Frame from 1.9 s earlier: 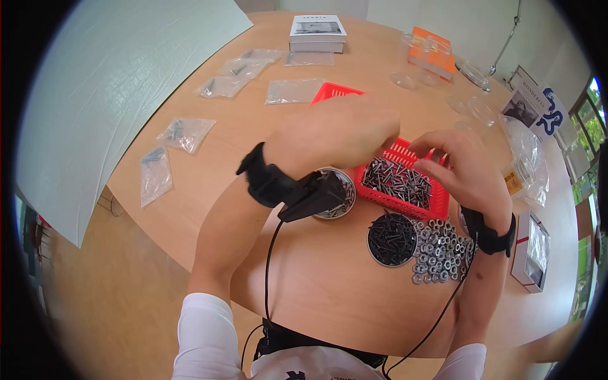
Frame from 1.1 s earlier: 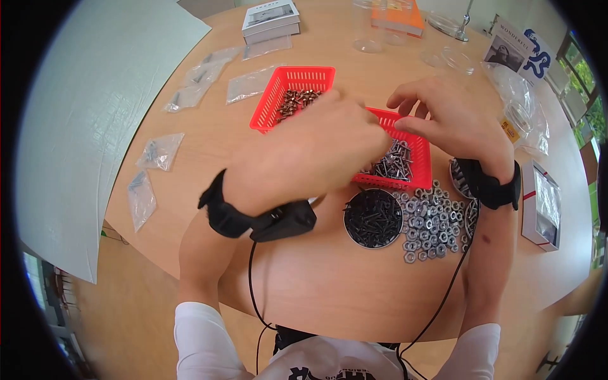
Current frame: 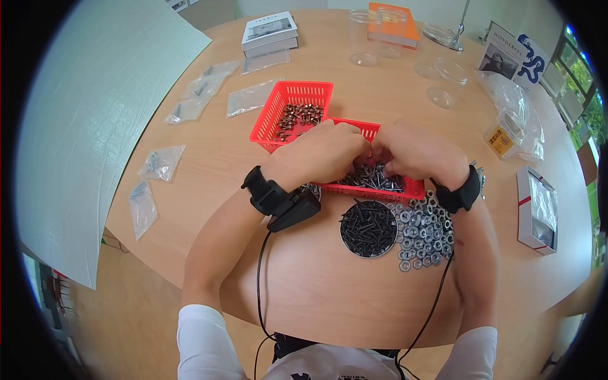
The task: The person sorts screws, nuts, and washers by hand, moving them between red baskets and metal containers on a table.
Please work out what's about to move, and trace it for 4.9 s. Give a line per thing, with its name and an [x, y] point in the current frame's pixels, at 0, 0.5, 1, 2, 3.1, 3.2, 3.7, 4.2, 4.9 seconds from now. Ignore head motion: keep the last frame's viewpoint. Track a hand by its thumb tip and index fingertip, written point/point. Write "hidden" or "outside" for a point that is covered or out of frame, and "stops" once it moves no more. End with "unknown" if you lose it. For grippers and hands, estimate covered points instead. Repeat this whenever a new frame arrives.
silver screw: hidden hidden hidden [358, 148] [274, 173] [275, 175] hidden hidden hidden
left hand: [346, 172]/[359, 160] [348, 169]/[355, 160] [342, 149]/[344, 146] [304, 148]/[313, 142] [248, 117]/[252, 106] [251, 114]/[256, 102] [275, 124]/[274, 114] [339, 174]/[351, 161] [344, 173]/[356, 169]
right hand: [388, 170]/[382, 157] [390, 161]/[373, 151] [385, 156]/[381, 153] [366, 150]/[367, 142] [281, 176]/[278, 169] [281, 179]/[279, 172] [311, 157]/[299, 140] [382, 174]/[380, 154] [381, 174]/[379, 165]

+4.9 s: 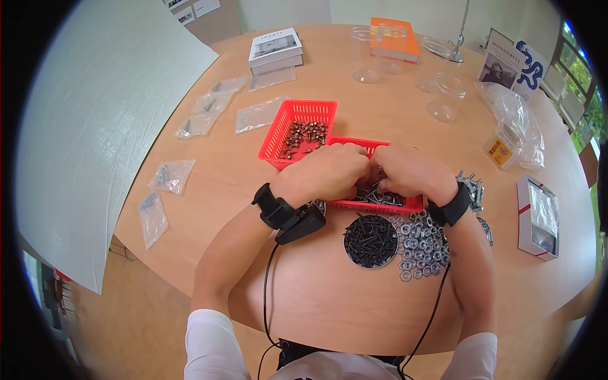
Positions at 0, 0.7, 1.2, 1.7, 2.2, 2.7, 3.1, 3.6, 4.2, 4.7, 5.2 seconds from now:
silver screw: hidden hidden hidden [339, 172] [280, 193] [283, 194] hidden hidden hidden hidden hidden
left hand: [347, 189]/[358, 184] [308, 167]/[304, 161] [277, 171]/[275, 165] [273, 172]/[280, 163] [247, 134]/[246, 123] [264, 140]/[263, 131] [271, 189]/[284, 179] [283, 186]/[287, 182] [266, 200]/[266, 193] [312, 171]/[312, 162] [366, 194]/[382, 179]
right hand: [383, 189]/[381, 181] [384, 179]/[384, 176] [379, 181]/[377, 174] [348, 174]/[350, 166] [282, 182]/[283, 175] [292, 192]/[290, 186] [354, 164]/[343, 156] [358, 181]/[351, 173] [362, 180]/[357, 172] [367, 185]/[365, 175] [405, 161]/[408, 150]

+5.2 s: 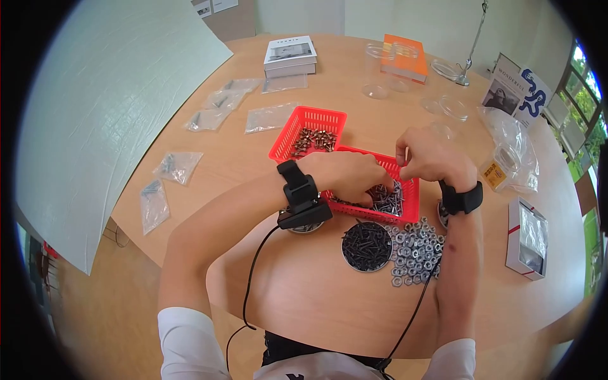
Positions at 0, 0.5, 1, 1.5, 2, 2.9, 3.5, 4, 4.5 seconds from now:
silver screw: hidden hidden hidden hidden [312, 185] [304, 195] [298, 197] hidden hidden
left hand: [366, 202]/[382, 190] [376, 211]/[381, 200] [370, 203]/[370, 196] [357, 180]/[357, 171] [290, 190]/[290, 182] [282, 193]/[299, 182] [287, 185]/[296, 181] [287, 182]/[288, 176] [291, 185]/[291, 178]
right hand: [405, 175]/[409, 165] [403, 172]/[406, 162] [403, 169]/[404, 162] [390, 163]/[392, 156] [317, 189]/[317, 183] [310, 197]/[308, 190] [304, 199]/[302, 192] stops

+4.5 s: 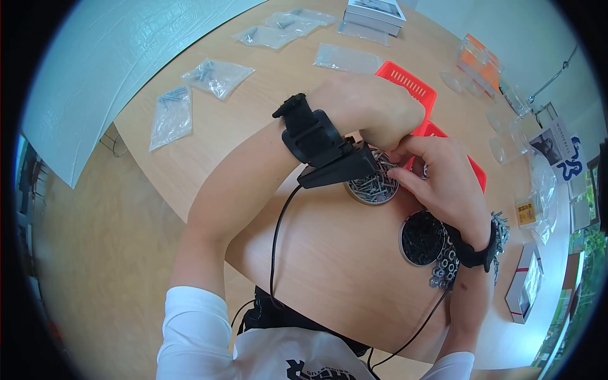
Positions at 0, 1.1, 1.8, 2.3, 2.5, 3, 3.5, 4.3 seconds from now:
small bunch of silver screws: hidden hidden hidden hidden hidden [451, 158] [430, 134] hidden
left hand: [382, 145]/[381, 137] [392, 138]/[395, 136] [429, 192]/[437, 181] [423, 179]/[427, 177] [423, 177]/[426, 174] [441, 162]/[440, 152] [419, 130]/[421, 124] [370, 158]/[378, 147]
right hand: [397, 174]/[401, 162] [469, 156]/[470, 139] [464, 199]/[467, 185] [464, 186]/[463, 182] [464, 182]/[463, 181] [459, 181]/[457, 183] [454, 184]/[454, 178] [427, 167]/[427, 157]

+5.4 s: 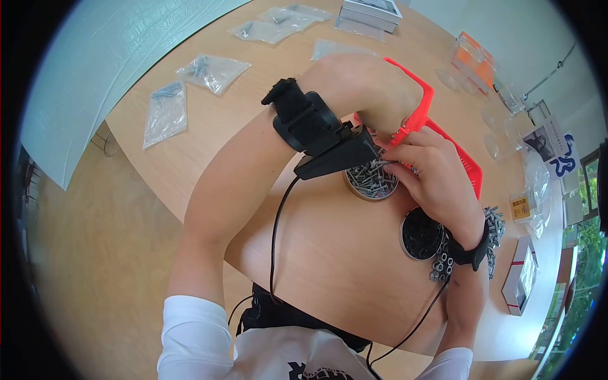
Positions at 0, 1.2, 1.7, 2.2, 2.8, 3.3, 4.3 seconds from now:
left hand: [374, 131]/[372, 121] [370, 122]/[383, 116] [374, 134]/[383, 128] [371, 134]/[378, 128] [387, 150]/[390, 144] [422, 160]/[428, 159] [423, 151]/[430, 154]
right hand: [393, 166]/[391, 156] [388, 174]/[381, 164] [396, 173]/[393, 163] [405, 171]/[402, 152] [468, 168]/[468, 150] [447, 186]/[445, 170] [451, 173]/[449, 171]

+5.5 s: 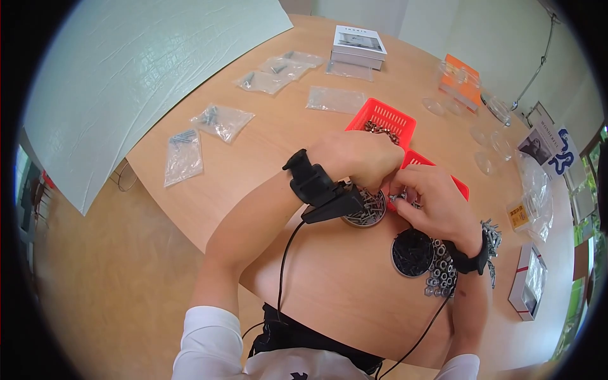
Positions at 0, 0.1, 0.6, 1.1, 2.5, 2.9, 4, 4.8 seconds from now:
left hand: [369, 189]/[375, 183] [372, 188]/[378, 182] [366, 183]/[372, 174] [359, 191]/[374, 181] [367, 141]/[366, 123] [407, 184]/[406, 178] [423, 205]/[431, 201] [430, 203]/[435, 198]
right hand: [400, 202]/[400, 195] [402, 201]/[401, 192] [404, 201]/[403, 192] [399, 205]/[398, 197] [369, 198]/[373, 193] [451, 197]/[450, 188] [452, 211]/[451, 205] [467, 199]/[468, 200]

